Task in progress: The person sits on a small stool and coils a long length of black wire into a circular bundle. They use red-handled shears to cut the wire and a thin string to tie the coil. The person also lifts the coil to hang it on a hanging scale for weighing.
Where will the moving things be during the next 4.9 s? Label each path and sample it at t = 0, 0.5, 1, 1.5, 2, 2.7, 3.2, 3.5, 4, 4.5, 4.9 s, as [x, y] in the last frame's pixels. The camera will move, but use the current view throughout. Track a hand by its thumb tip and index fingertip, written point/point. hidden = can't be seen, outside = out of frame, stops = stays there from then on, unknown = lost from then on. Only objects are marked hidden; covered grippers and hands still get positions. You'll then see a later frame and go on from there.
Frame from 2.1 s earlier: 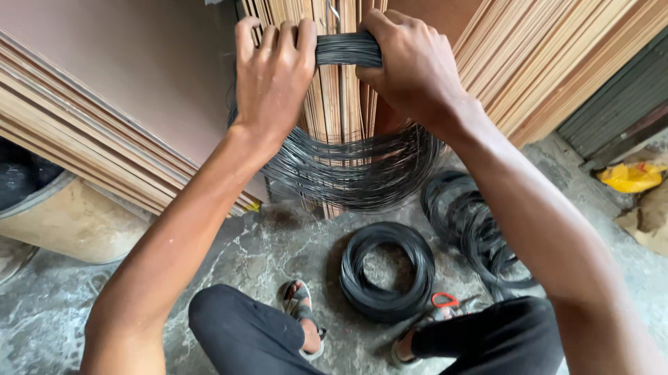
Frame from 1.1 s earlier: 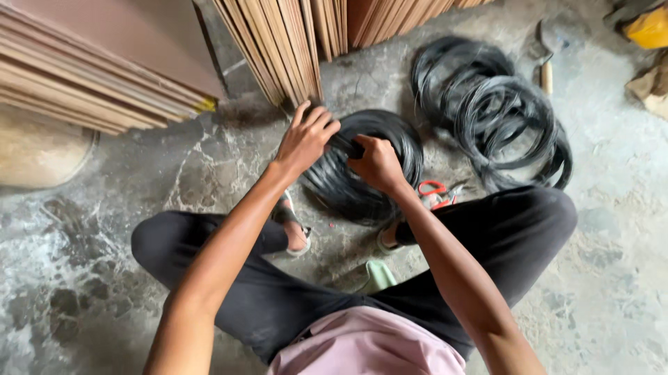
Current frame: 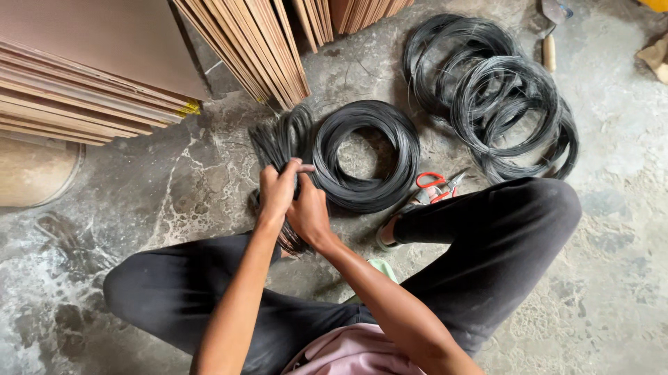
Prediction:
small coil of black wire: [284, 177] [315, 177] [319, 188] [319, 198] [317, 199] [304, 188] [311, 176] [319, 168] [329, 171] stops
left hand: [323, 160]/[316, 169] [298, 161]/[291, 154] [299, 163]/[280, 147] [306, 169]/[279, 150] [301, 165]/[286, 142] [314, 160]/[302, 168] [324, 152]/[297, 139] [350, 141]/[317, 126] [342, 151]/[338, 141] [358, 92]/[364, 84] [363, 106]/[365, 105]
right hand: [284, 192]/[292, 178] [330, 178]/[338, 172] [331, 190]/[337, 188] [312, 196]/[318, 196] [313, 190]/[319, 195] [307, 192]/[310, 181] [356, 131]/[360, 135] [359, 145]/[349, 168] [382, 147]/[373, 165] [387, 96]/[386, 91] [386, 98]/[384, 96]

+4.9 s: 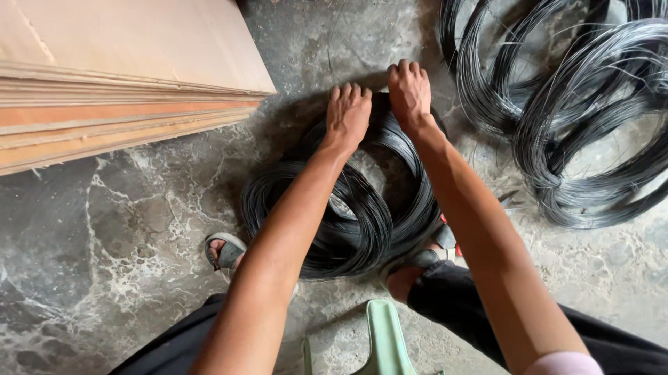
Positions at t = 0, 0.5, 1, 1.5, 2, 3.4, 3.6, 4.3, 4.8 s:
short thin tie wire: [384, 87] [467, 98] [416, 253] [465, 183] [393, 180] [359, 195] [362, 192] [359, 204] [345, 219]
left hand: [363, 99]/[366, 93] [369, 102]/[375, 78] [369, 269]/[377, 256] [273, 268]/[275, 257] [287, 242]/[279, 218] [326, 219]/[328, 217] [336, 219]/[335, 219] [343, 213]/[340, 213] [341, 214]/[342, 214]
right hand: [402, 76]/[397, 71] [459, 101]/[453, 94] [504, 213]/[497, 203] [481, 188]/[480, 185] [402, 172]/[405, 170] [383, 170]/[385, 171] [384, 166]/[391, 165] [367, 186]/[367, 183] [348, 214]/[348, 230]

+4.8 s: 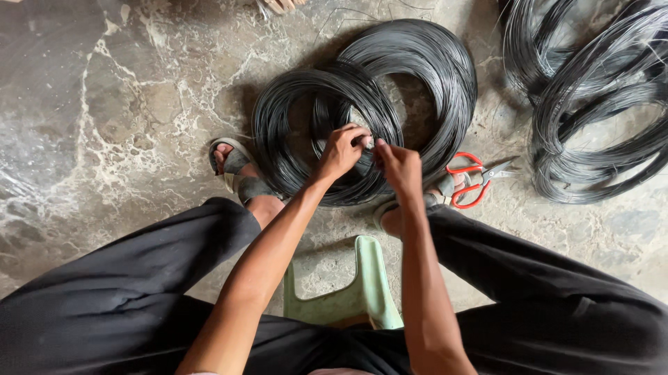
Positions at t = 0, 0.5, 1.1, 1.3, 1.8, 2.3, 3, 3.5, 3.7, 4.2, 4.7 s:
short thin tie wire: [374, 144] [372, 138] [366, 142] [362, 147] [365, 147] [368, 140] [370, 139] [370, 136] [377, 134] [379, 134] [383, 133]
left hand: [371, 139]/[372, 138] [373, 146]/[370, 146] [363, 147]/[366, 137] [360, 149]/[364, 147] [359, 147]/[365, 148] [369, 147]/[374, 138] [372, 140]/[378, 138] [370, 143]/[370, 147] [372, 138]/[375, 141] [362, 143]/[376, 137] [366, 147]/[378, 140]
right hand: [379, 139]/[374, 155] [370, 133]/[366, 143] [371, 137]/[367, 144] [370, 141]/[366, 150] [372, 146]/[372, 154] [363, 147]/[368, 156] [369, 148]/[363, 138] [369, 140]/[370, 145] [384, 128]/[379, 135] [386, 129]/[381, 137] [394, 130]/[388, 136]

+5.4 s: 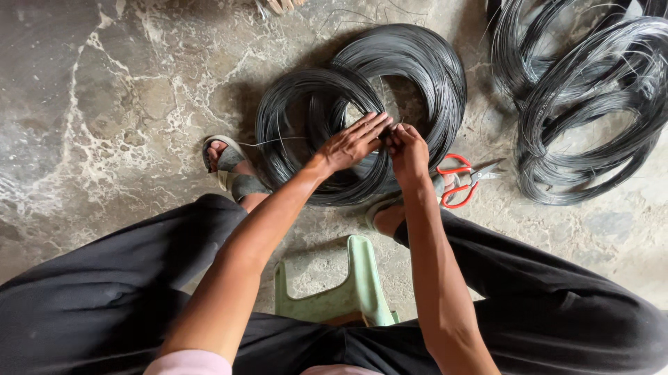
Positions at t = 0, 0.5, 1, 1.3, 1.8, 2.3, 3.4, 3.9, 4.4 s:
short thin tie wire: [388, 127] [393, 129] [390, 132] [382, 130] hidden hidden [368, 133] [371, 140] [359, 139]
left hand: [381, 142]/[379, 139] [385, 134]/[382, 132] [377, 133]/[377, 132] [378, 132]/[376, 130] [377, 127]/[376, 125] [378, 130]/[379, 128] [367, 126]/[363, 127] [374, 138]/[374, 135] [363, 155]/[368, 154]
right hand: [398, 126]/[395, 128] [406, 127]/[403, 128] [400, 140]/[392, 140] [368, 153]/[364, 146] [354, 155]/[350, 137] [353, 129]/[351, 123] [367, 134]/[370, 133] [365, 145]/[362, 150] [374, 134]/[360, 135]

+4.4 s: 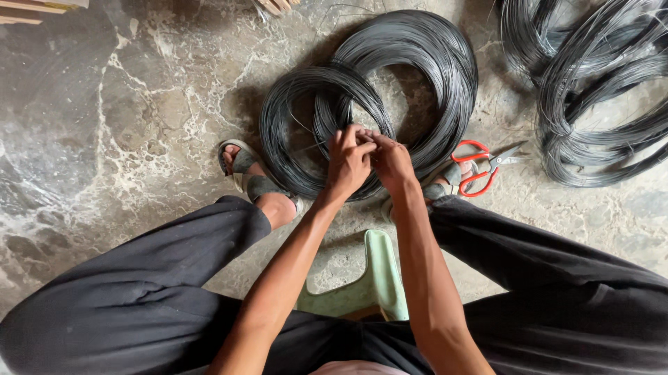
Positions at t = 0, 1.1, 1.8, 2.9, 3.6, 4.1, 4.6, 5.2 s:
small coil of black wire: [328, 132] [328, 132] [321, 133] [314, 139] [327, 135] [319, 136] stops
short thin tie wire: [363, 133] [357, 136] hidden [398, 123] stops
left hand: [368, 149]/[373, 148] [354, 135]/[356, 142] [387, 131]/[391, 133] [266, 150]/[270, 150] [273, 147]/[264, 135] [262, 144]/[257, 133] stops
right hand: [378, 127]/[365, 129] [367, 137]/[364, 131] [358, 147]/[355, 153] [296, 160]/[301, 144] [293, 158]/[305, 135] [294, 159]/[294, 151] [299, 169]/[316, 140] [266, 182]/[291, 150]

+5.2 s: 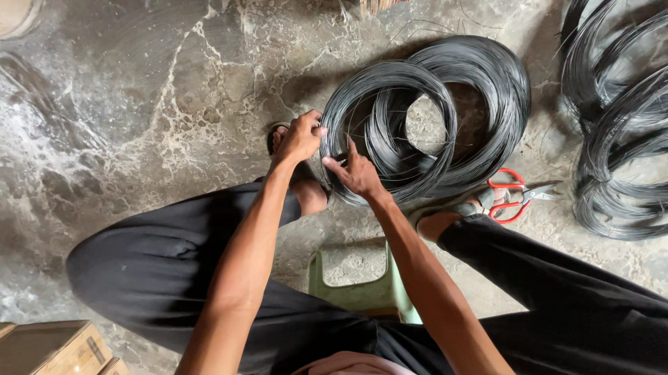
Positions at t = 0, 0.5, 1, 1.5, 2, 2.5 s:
small coil of black wire: [388, 132] [395, 134] [407, 145] [430, 160] [445, 156] [453, 150]
left hand: [324, 128]/[322, 119] [334, 124]/[335, 116] [346, 141]/[349, 143] [414, 154]/[415, 160] [431, 143]/[430, 150] [417, 150]/[422, 157]
right hand: [321, 163]/[346, 141] [324, 162]/[335, 138] [343, 175]/[348, 173] [372, 168]/[375, 174] [403, 162]/[403, 155] [390, 154]/[390, 149]

